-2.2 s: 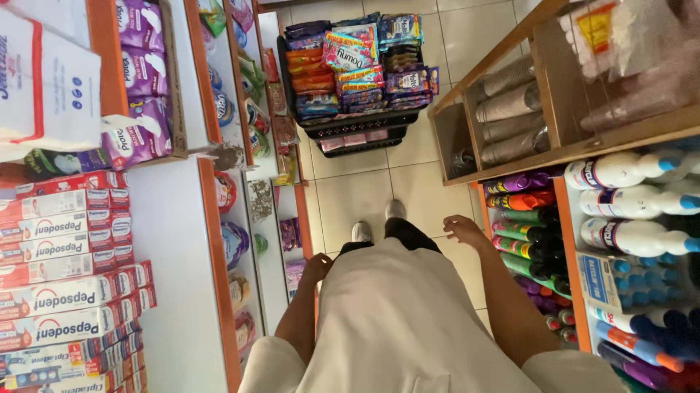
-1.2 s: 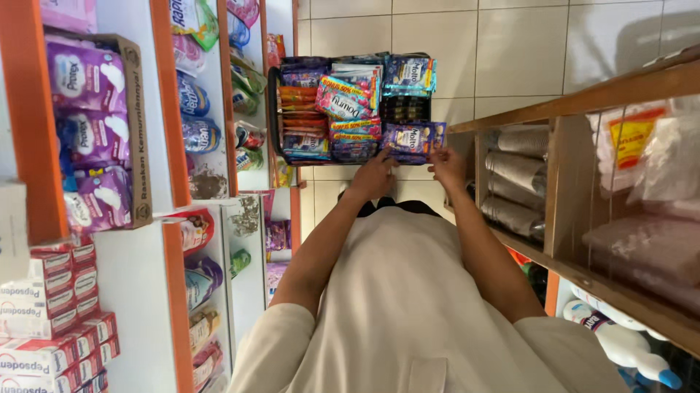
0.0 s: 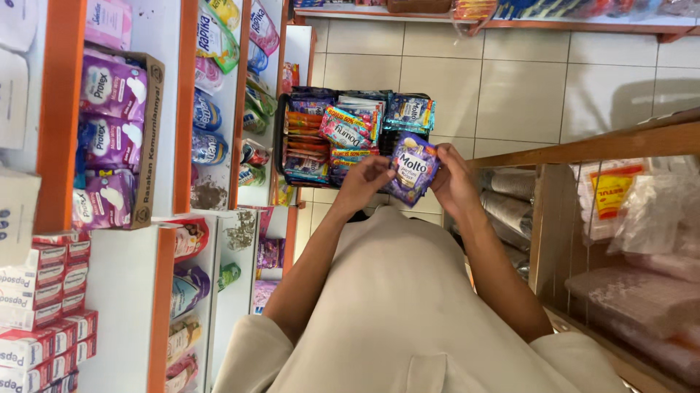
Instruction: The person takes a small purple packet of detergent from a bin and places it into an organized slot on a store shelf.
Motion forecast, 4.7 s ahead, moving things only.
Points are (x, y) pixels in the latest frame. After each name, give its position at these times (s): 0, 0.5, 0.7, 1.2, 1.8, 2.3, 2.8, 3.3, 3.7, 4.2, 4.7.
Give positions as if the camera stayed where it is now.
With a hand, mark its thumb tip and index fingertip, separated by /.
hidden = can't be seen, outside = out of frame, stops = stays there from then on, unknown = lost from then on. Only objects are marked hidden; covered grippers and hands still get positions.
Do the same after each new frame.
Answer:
purple Molto detergent packet: (411, 169) (401, 165) (400, 167) (370, 179) (269, 270) (234, 367) outside outside outside outside outside
left hand: (395, 173)/(392, 162) (393, 182)/(382, 162) (391, 185)/(379, 165) (368, 197)/(358, 178) (275, 294)/(256, 275) (237, 383)/(231, 375) outside outside outside outside outside
right hand: (440, 151)/(437, 154) (403, 178)/(406, 161) (404, 180)/(408, 165) (373, 197)/(375, 181) (276, 284)/(271, 268) (248, 372)/(242, 361) outside outside outside outside outside

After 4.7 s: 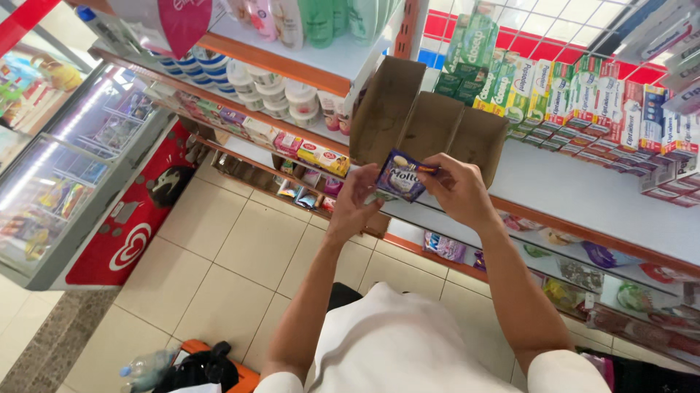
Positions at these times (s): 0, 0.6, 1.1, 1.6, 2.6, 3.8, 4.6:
purple Molto detergent packet: (402, 177) (418, 81) (411, 71) (400, 80) (406, 85) (398, 72) (398, 72)
left hand: (389, 201)/(375, 165) (411, 154)/(408, 132) (408, 128)/(395, 120) (411, 116)/(401, 101) (395, 153)/(400, 128) (389, 171)/(389, 160) unknown
right hand: (421, 178)/(421, 168) (433, 85)/(433, 76) (420, 67)/(422, 56) (418, 72)/(416, 64) (422, 66)/(420, 71) (386, 132)/(384, 129) unknown

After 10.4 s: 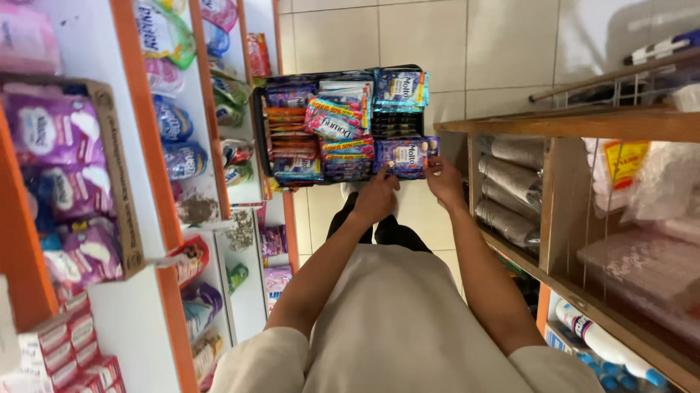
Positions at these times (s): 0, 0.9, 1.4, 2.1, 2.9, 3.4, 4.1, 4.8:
purple Molto detergent packet: (404, 155) (398, 154) (388, 132) (387, 166) (403, 202) (423, 206) (360, 303) outside
left hand: (391, 194)/(394, 190) (371, 171)/(371, 153) (375, 156)/(369, 147) (383, 184)/(375, 153) (407, 223)/(397, 202) (430, 238)/(422, 214) (360, 327)/(373, 324) outside
right hand: (424, 169)/(427, 162) (420, 158)/(425, 158) (387, 158)/(397, 144) (399, 200)/(398, 179) (409, 188)/(407, 185) (450, 162)/(431, 173) (347, 257)/(345, 261) outside

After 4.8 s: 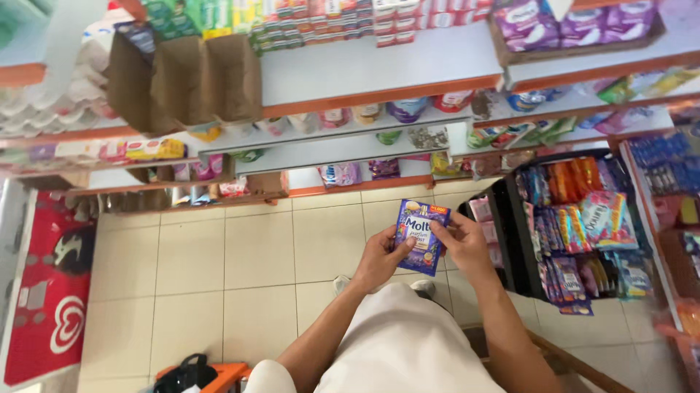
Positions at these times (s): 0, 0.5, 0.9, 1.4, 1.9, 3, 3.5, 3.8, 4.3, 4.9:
purple Molto detergent packet: (420, 237) (314, 257) (249, 287) (194, 261) (160, 180) (93, 37) (127, 38) (130, 40) (130, 44) (154, 40)
left hand: (421, 236)/(419, 237) (311, 273)/(308, 261) (255, 303)/(247, 284) (197, 280)/(188, 263) (161, 201)/(155, 189) (138, 76)/(137, 67) (157, 64)/(154, 60) (156, 61)/(151, 63) (137, 52)/(130, 51) (178, 58)/(168, 47)
right hand: (431, 226)/(432, 222) (321, 234)/(320, 237) (242, 278)/(247, 267) (190, 241)/(191, 234) (153, 157)/(148, 146) (77, 21)/(85, 13) (78, 16)/(87, 12) (98, 22)/(104, 19) (130, 34)/(133, 31) (142, 18)/(136, 11)

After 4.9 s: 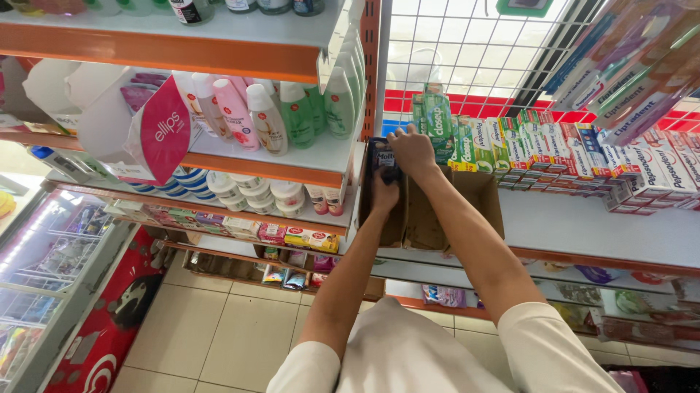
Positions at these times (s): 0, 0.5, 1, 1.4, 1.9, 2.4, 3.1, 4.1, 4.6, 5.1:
left hand: (397, 179)/(387, 165) (401, 188)/(389, 169) (404, 189)/(390, 171) (409, 187)/(395, 171) (422, 214)/(415, 197) (367, 377)/(366, 370) outside outside outside outside
right hand: (397, 146)/(393, 139) (400, 150)/(395, 145) (399, 156)/(397, 151) (395, 157)/(400, 155) (413, 183)/(414, 180) (418, 359)/(415, 356) outside outside outside outside

